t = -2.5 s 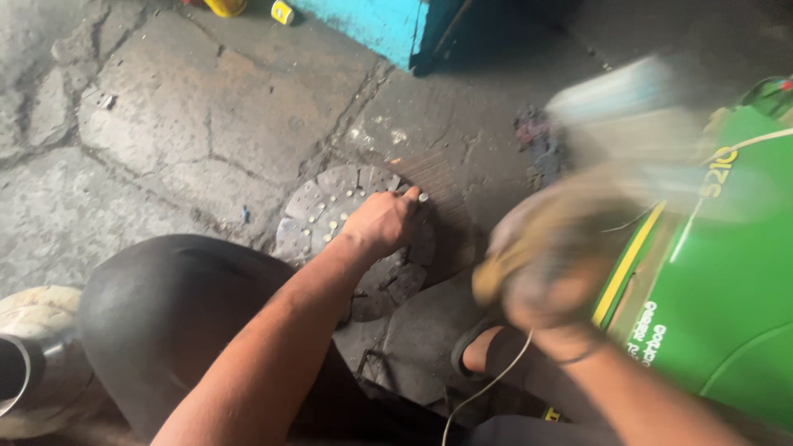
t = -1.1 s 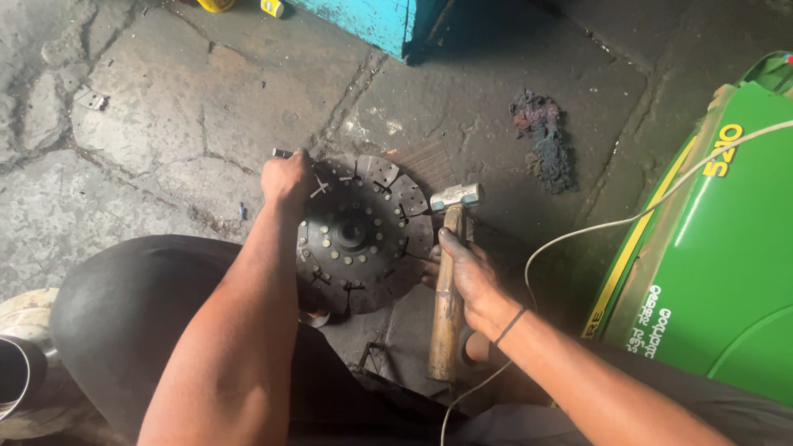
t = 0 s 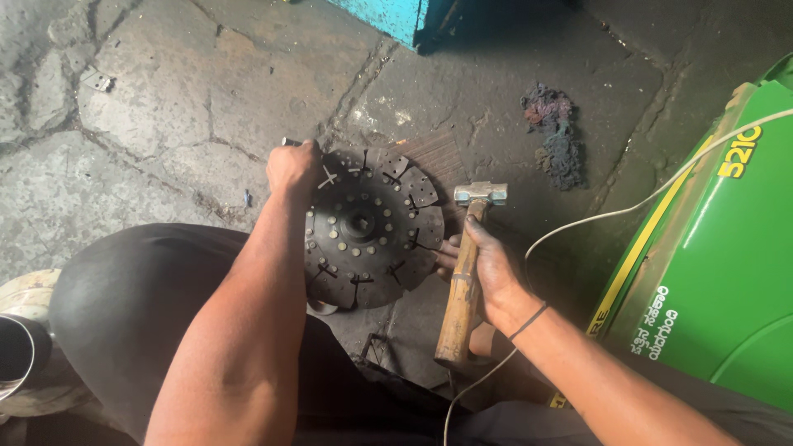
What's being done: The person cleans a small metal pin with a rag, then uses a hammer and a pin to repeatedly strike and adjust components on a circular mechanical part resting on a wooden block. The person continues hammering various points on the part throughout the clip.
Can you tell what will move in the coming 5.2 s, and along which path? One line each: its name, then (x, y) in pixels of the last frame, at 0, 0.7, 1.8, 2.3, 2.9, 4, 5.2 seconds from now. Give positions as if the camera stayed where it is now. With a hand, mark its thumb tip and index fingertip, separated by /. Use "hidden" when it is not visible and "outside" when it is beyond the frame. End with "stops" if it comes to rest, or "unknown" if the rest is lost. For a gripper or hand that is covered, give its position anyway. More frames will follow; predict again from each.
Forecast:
wooden-handled hammer: (466, 266) (453, 265) (456, 251) (488, 256) (504, 252) (502, 249) (495, 225)
metal pin punch: (292, 144) (300, 130) (312, 127) (308, 130) (291, 128) (298, 129) (405, 169)
left hand: (309, 142)/(302, 161) (322, 126)/(317, 147) (332, 121)/(325, 133) (330, 123)/(323, 136) (308, 121)/(316, 135) (314, 124)/(321, 137) (417, 184)/(404, 188)
right hand: (472, 218)/(452, 241) (464, 225)/(443, 248) (433, 242)/(459, 236) (481, 224)/(475, 232) (485, 220)/(475, 208) (482, 221)/(480, 199) (476, 224)/(482, 184)

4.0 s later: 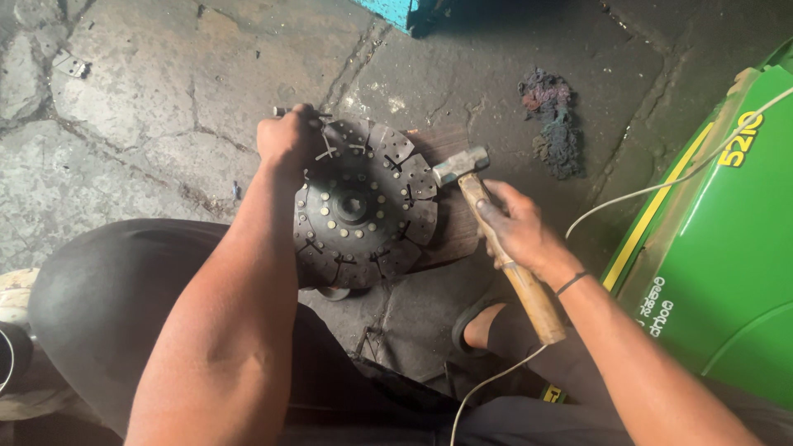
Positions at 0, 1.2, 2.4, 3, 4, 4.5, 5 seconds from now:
wooden-handled hammer: (498, 233) (492, 209) (498, 219) (500, 216) (482, 226) (489, 229) (492, 230)
metal pin punch: (291, 113) (401, 154) (410, 162) (414, 163) hidden hidden (414, 161)
left hand: (307, 108)/(315, 122) (413, 169)/(400, 173) (425, 182)/(410, 180) (424, 178)/(404, 181) (434, 185)/(406, 189) (419, 181)/(400, 186) (414, 185)/(401, 189)
right hand: (478, 205)/(476, 183) (473, 208)/(478, 168) (478, 203)/(486, 166) (475, 200)/(487, 162) (456, 211)/(472, 180) (458, 210)/(467, 188) (464, 202)/(475, 164)

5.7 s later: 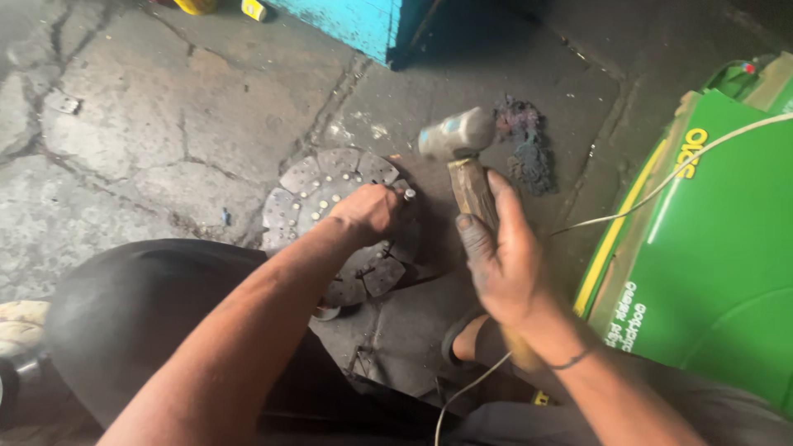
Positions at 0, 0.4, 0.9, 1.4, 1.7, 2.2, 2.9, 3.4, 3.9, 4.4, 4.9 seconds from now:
wooden-handled hammer: (483, 229) (530, 174) (518, 202) (491, 245) (461, 259) (476, 251) (469, 274) (452, 266) (461, 260) (463, 263) (462, 234)
metal pin punch: (408, 196) (414, 198) (414, 204) (413, 205) (412, 207) (411, 207) (409, 206) (410, 214) (396, 186) (396, 197) (412, 225)
left hand: (407, 214)/(398, 214) (398, 214)/(397, 215) (401, 215)/(399, 211) (395, 215)/(400, 210) (401, 219)/(398, 213) (404, 219)/(400, 212) (399, 219)/(403, 203) (411, 218)/(404, 200) (407, 198)/(398, 188) (397, 207)/(396, 192) (394, 193)/(391, 176)
right hand: (460, 219)/(477, 176) (508, 172)/(527, 125) (493, 188)/(510, 145) (468, 223)/(488, 181) (445, 242)/(464, 210) (448, 234)/(463, 200) (444, 255)/(458, 229) (431, 238)/(447, 218) (444, 229)/(453, 220) (444, 232)/(449, 226) (449, 240)/(465, 202)

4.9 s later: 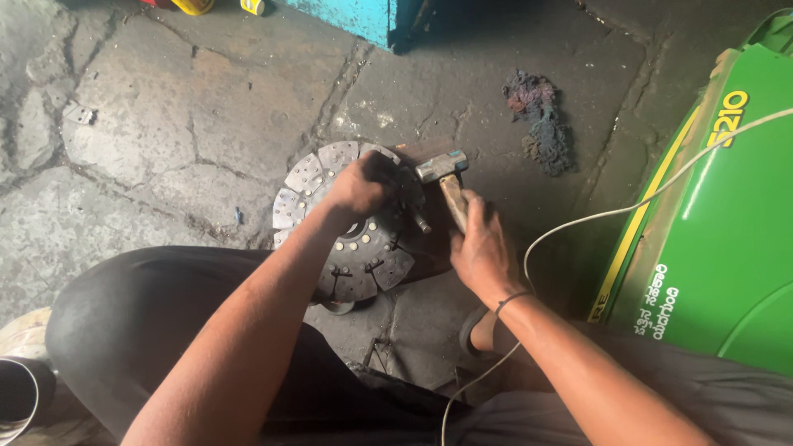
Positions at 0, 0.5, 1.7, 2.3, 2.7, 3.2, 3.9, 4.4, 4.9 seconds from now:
wooden-handled hammer: (467, 225) (465, 227) (465, 227) (465, 227) (465, 227) (465, 227) (468, 220) (433, 215) (425, 218)
round metal clutch disc: (351, 223) (350, 223) (349, 224) (331, 222) (315, 231) (324, 223) (333, 218) stops
metal pin punch: (418, 218) (415, 228) (429, 233) (462, 200) hidden hidden hidden hidden hidden
small ring bearing: hidden hidden hidden (414, 198) (416, 202) (420, 240) (404, 237) stops
left hand: (397, 187)/(394, 169) (405, 188)/(390, 170) (306, 156)/(287, 180) (278, 152)/(271, 179) (273, 172)/(278, 176) (268, 160)/(263, 180) (290, 156)/(274, 185) (307, 161)/(274, 186) (307, 161)/(275, 184)
right hand: (455, 232)/(470, 192) (419, 235)/(418, 218) (442, 230)/(438, 226) (448, 200)/(453, 195) (424, 220)/(428, 188) (427, 258)/(433, 223) (453, 219)/(471, 211) (431, 217)/(450, 216) (424, 220)/(442, 220)

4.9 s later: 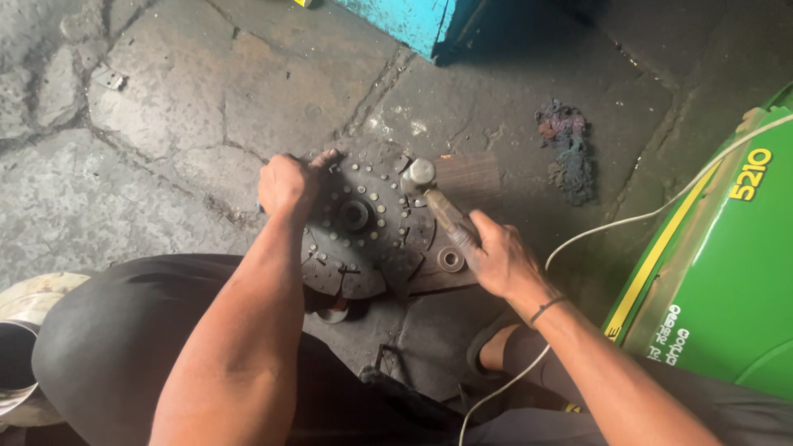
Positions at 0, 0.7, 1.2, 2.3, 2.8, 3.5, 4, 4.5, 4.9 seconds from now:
right hand: (456, 231)/(472, 232) (456, 230)/(474, 232) (465, 219)/(481, 225) (464, 215)/(481, 231) (460, 229)/(476, 237) stops

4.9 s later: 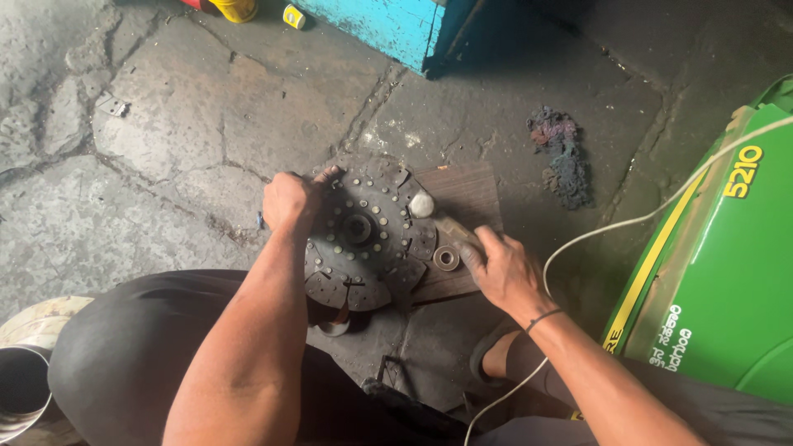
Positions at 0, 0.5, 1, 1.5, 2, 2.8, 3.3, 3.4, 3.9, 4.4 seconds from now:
wooden-handled hammer: (467, 243) (474, 236) (472, 229) (474, 222) (477, 217) (474, 229) (487, 218) (492, 222) (485, 236) (485, 234)
right hand: (460, 243)/(475, 238) (470, 235)/(481, 236) (470, 214)/(479, 222) (470, 214)/(481, 218) (471, 214)/(482, 214) (469, 214)/(479, 218) (479, 215)/(495, 218) (480, 216)/(501, 217) (469, 230)/(490, 214) (451, 228)/(455, 213)

